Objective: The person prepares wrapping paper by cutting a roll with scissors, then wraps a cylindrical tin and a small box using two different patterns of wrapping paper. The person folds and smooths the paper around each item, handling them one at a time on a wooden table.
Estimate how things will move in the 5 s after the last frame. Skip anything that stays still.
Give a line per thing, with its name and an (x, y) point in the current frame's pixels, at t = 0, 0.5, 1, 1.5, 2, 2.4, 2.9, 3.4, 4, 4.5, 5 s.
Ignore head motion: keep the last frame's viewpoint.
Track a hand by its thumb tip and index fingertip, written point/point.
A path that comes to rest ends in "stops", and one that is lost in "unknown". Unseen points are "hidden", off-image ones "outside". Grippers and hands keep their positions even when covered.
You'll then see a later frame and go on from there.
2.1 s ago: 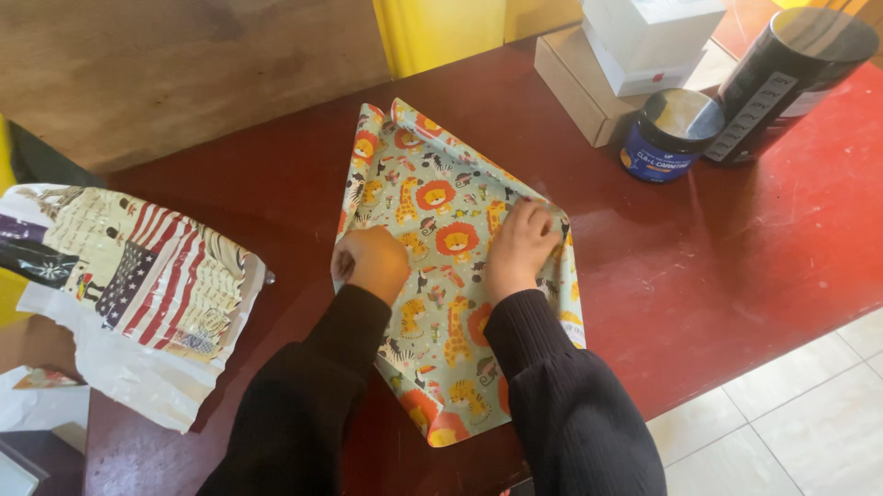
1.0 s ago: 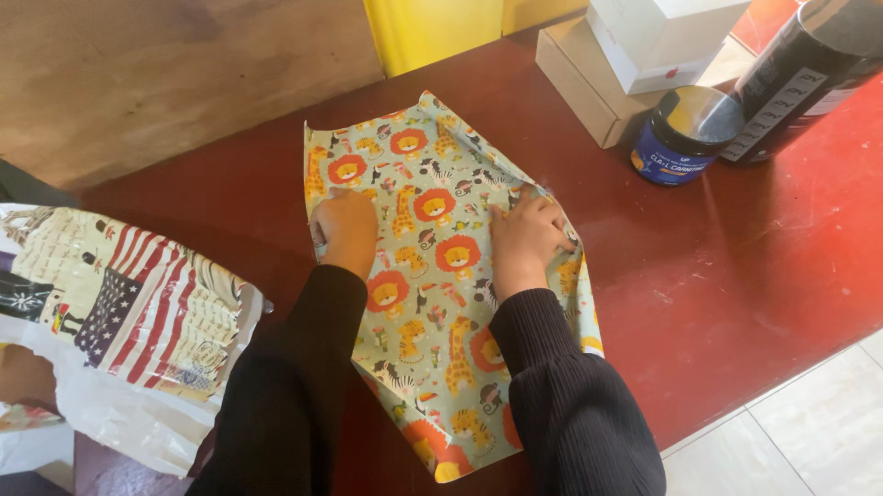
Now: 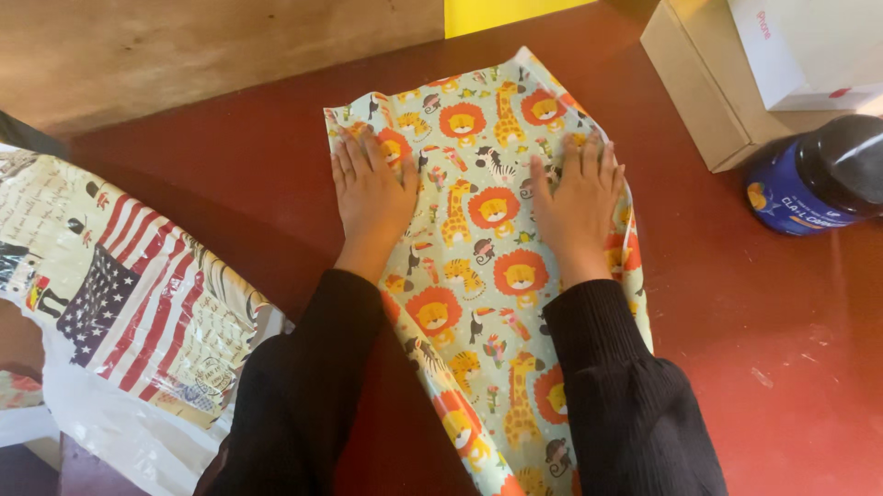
animal-print wrapping paper: (480, 269) (482, 261) (482, 261) (483, 263) (485, 260) (491, 271) (494, 284) (492, 308) (487, 341) stops
left hand: (410, 162)/(362, 131) (412, 158)/(363, 130) (411, 157)/(363, 129) (411, 158)/(362, 130) (422, 168)/(388, 127) (477, 311)/(479, 248) (443, 469)/(468, 443) outside/(421, 485) (377, 491)/(394, 471) (390, 444)/(400, 418) (390, 436)/(392, 381)
right hand: (534, 164)/(569, 135) (514, 169)/(568, 127) (516, 167)/(568, 125) (515, 166)/(568, 125) (521, 163)/(572, 123) (524, 168)/(571, 129) (527, 174)/(574, 136) (523, 185)/(531, 195) (472, 247)/(494, 209) (490, 252)/(507, 216) (495, 251)/(513, 214)

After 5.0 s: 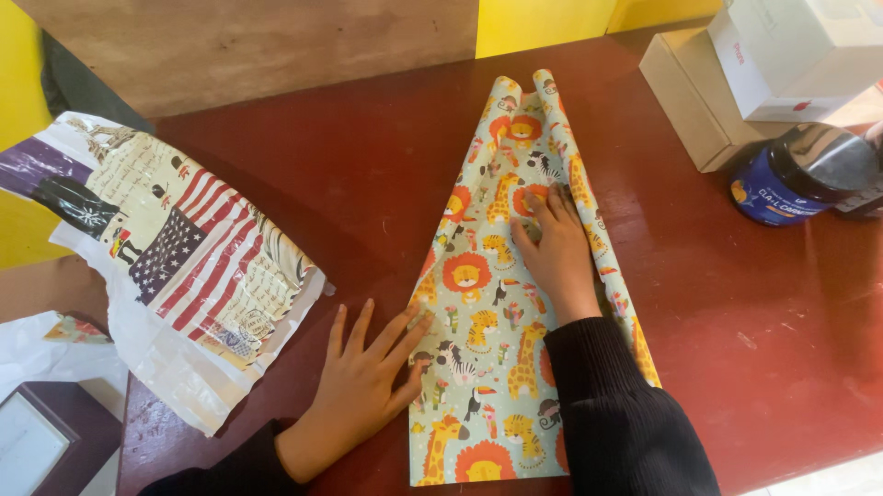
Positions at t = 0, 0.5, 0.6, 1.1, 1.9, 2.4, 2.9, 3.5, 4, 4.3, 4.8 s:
animal-print wrapping paper: (508, 289) (509, 288) (504, 288) (497, 272) (500, 261) (492, 267) (491, 268) (503, 273) (514, 277) (511, 281) (507, 285)
blue jar with black lid: (797, 176) (797, 176) (797, 176) (797, 176) (797, 176) (806, 178) (750, 329) (645, 305) (639, 300) (631, 303) (653, 306)
left hand: (421, 367)/(426, 319) (426, 358)/(425, 308) (433, 344)/(425, 290) (445, 239)/(420, 196) (486, 245)/(497, 218) (486, 255)/(492, 231) (485, 256)/(493, 232) (514, 274)/(517, 234) (552, 305)/(546, 253) (547, 308)/(564, 243) (541, 311)/(547, 235)
right hand: (514, 223)/(530, 193) (515, 225)/(531, 196) (515, 225)/(532, 197) (524, 224)/(536, 201) (736, 208)/(800, 175) (759, 190)/(857, 161) (697, 327)/(842, 330) (616, 335)/(706, 309) (609, 335)/(697, 303) (603, 338)/(682, 306) (620, 334)/(707, 307)

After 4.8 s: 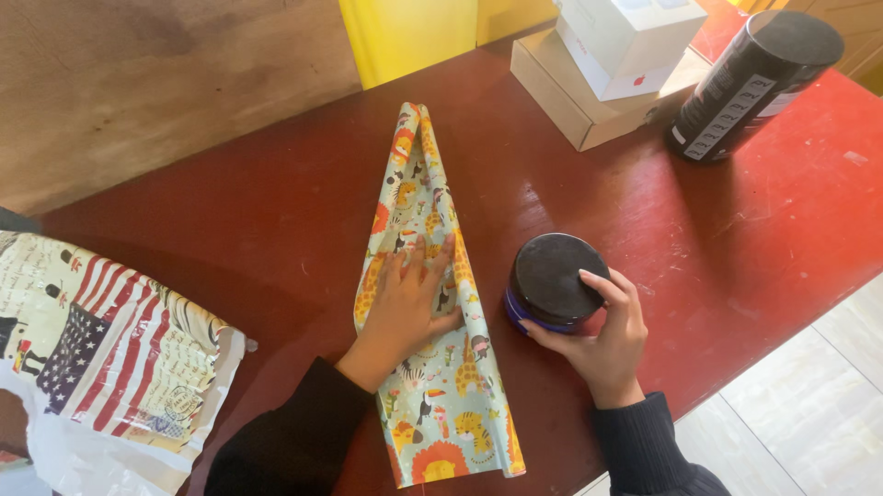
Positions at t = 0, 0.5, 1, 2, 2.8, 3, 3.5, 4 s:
animal-print wrapping paper: (425, 292) (411, 284) (374, 290) (457, 200) (435, 192) (444, 208) (454, 242) (454, 242)
flag and landmark print wrapping paper: (94, 361) (94, 361) (94, 361) (94, 361) (94, 361) (94, 361) (94, 361) (120, 333)
blue jar with black lid: (556, 284) (551, 291) (557, 285) (577, 265) (586, 266) (588, 272) (558, 275) (486, 276)
left hand: (463, 311)/(450, 238) (437, 295)/(419, 233) (366, 255)/(375, 211) (415, 234)/(440, 188) (389, 224)/(380, 186) (391, 278)/(377, 214) (96, 419)/(117, 323) (154, 338)/(150, 310)
right hand: (529, 315)/(588, 273) (520, 321)/(587, 281) (526, 314)/(595, 275) (544, 288)/(614, 260) (550, 288)/(626, 260) (552, 296)/(626, 262) (531, 304)/(595, 264) (468, 310)/(516, 257)

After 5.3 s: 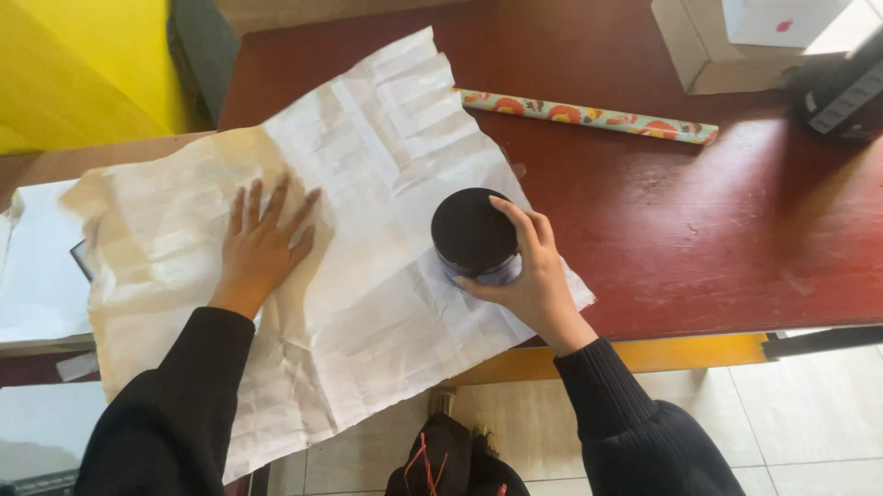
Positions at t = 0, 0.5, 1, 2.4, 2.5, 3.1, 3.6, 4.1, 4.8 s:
flag and landmark print wrapping paper: (331, 262) (368, 270) (413, 272) (394, 246) (399, 248) (396, 236) (385, 243) (413, 238) (422, 240)
blue jar with black lid: (476, 240) (414, 242) (378, 229) hidden hidden hidden hidden hidden hidden
left hand: (310, 228)/(314, 189) (340, 227)/(331, 186) (284, 225)/(269, 170) (321, 234)/(337, 234) (324, 237)/(343, 227) (299, 256)/(330, 230) (354, 294)/(358, 232) (321, 258)/(346, 233) (366, 248)/(355, 185)
right hand: (463, 283)/(498, 201) (402, 287)/(449, 184) (365, 277)/(419, 183) (366, 257)/(374, 219) (396, 220)/(375, 209) (353, 159)/(373, 151) (418, 150)/(400, 194) (384, 218)/(394, 210) (363, 153)/(382, 146)

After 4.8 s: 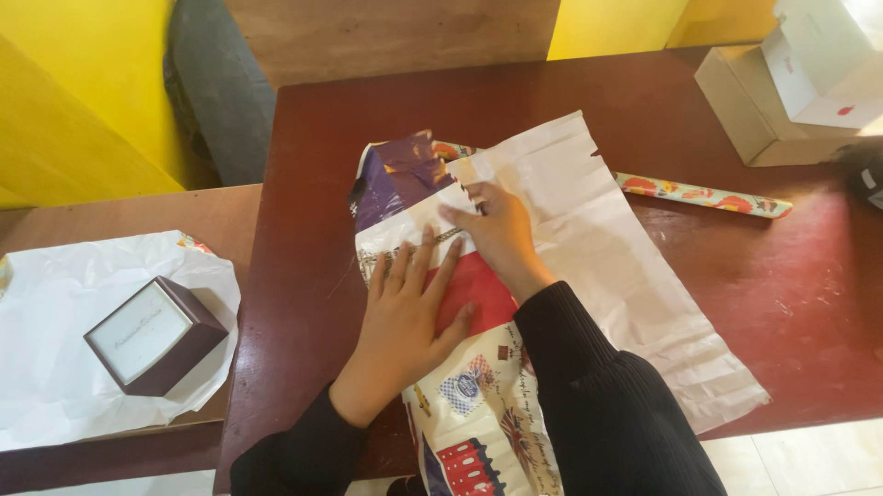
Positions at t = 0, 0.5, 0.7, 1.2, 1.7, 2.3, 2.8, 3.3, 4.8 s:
flag and landmark print wrapping paper: (524, 296) (531, 291) (537, 297) (508, 285) (520, 292) (538, 283) (516, 290) (497, 285) (432, 271)
blue jar with black lid: hidden hidden hidden hidden hidden (514, 253) (704, 201) (714, 204) (714, 204)
left hand: (469, 309)/(456, 244) (474, 310)/(464, 250) (358, 215)/(344, 187) (318, 174)/(327, 198) (359, 197)/(355, 210) (474, 300)/(458, 242) (489, 311)/(473, 259) (465, 289)/(440, 245) (287, 331)/(286, 331)
right hand: (444, 208)/(455, 198) (451, 191)/(461, 198) (456, 186)/(463, 201) (459, 211)/(470, 220) (508, 294)/(488, 274) (509, 304)/(539, 217) (665, 230)/(746, 186) (488, 353)/(514, 269) (490, 285)/(503, 264)

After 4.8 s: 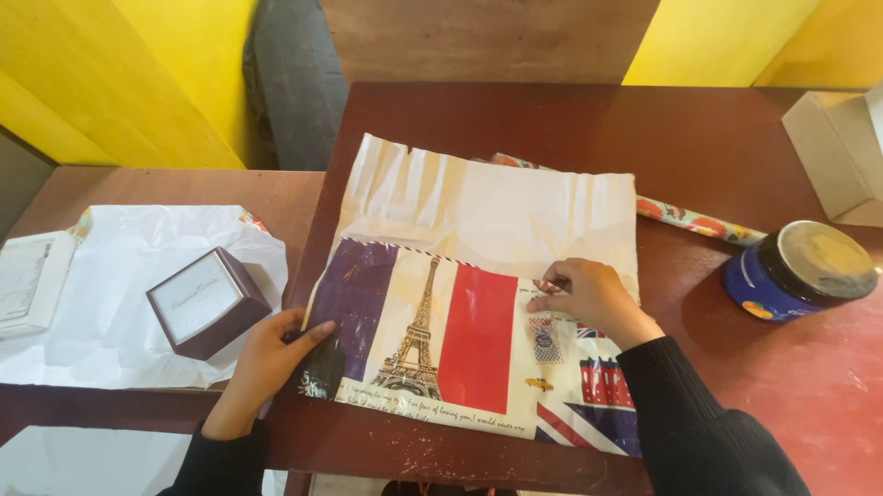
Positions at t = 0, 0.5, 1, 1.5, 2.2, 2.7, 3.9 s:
flag and landmark print wrapping paper: (476, 289) (442, 289) (415, 291) (418, 314) (430, 287) (422, 287) (411, 286)
left hand: (329, 326)/(328, 324) (277, 355)/(276, 350) (235, 374)/(251, 375) (260, 421)/(247, 418) (329, 348)/(303, 315) (422, 384)/(398, 328) (402, 297)/(380, 275)
right hand: (532, 313)/(547, 292) (612, 303)/(660, 294) (591, 329)/(577, 338) (586, 331)/(583, 338) (571, 322)/(600, 304) (468, 359)/(461, 312) (449, 310)/(457, 256)

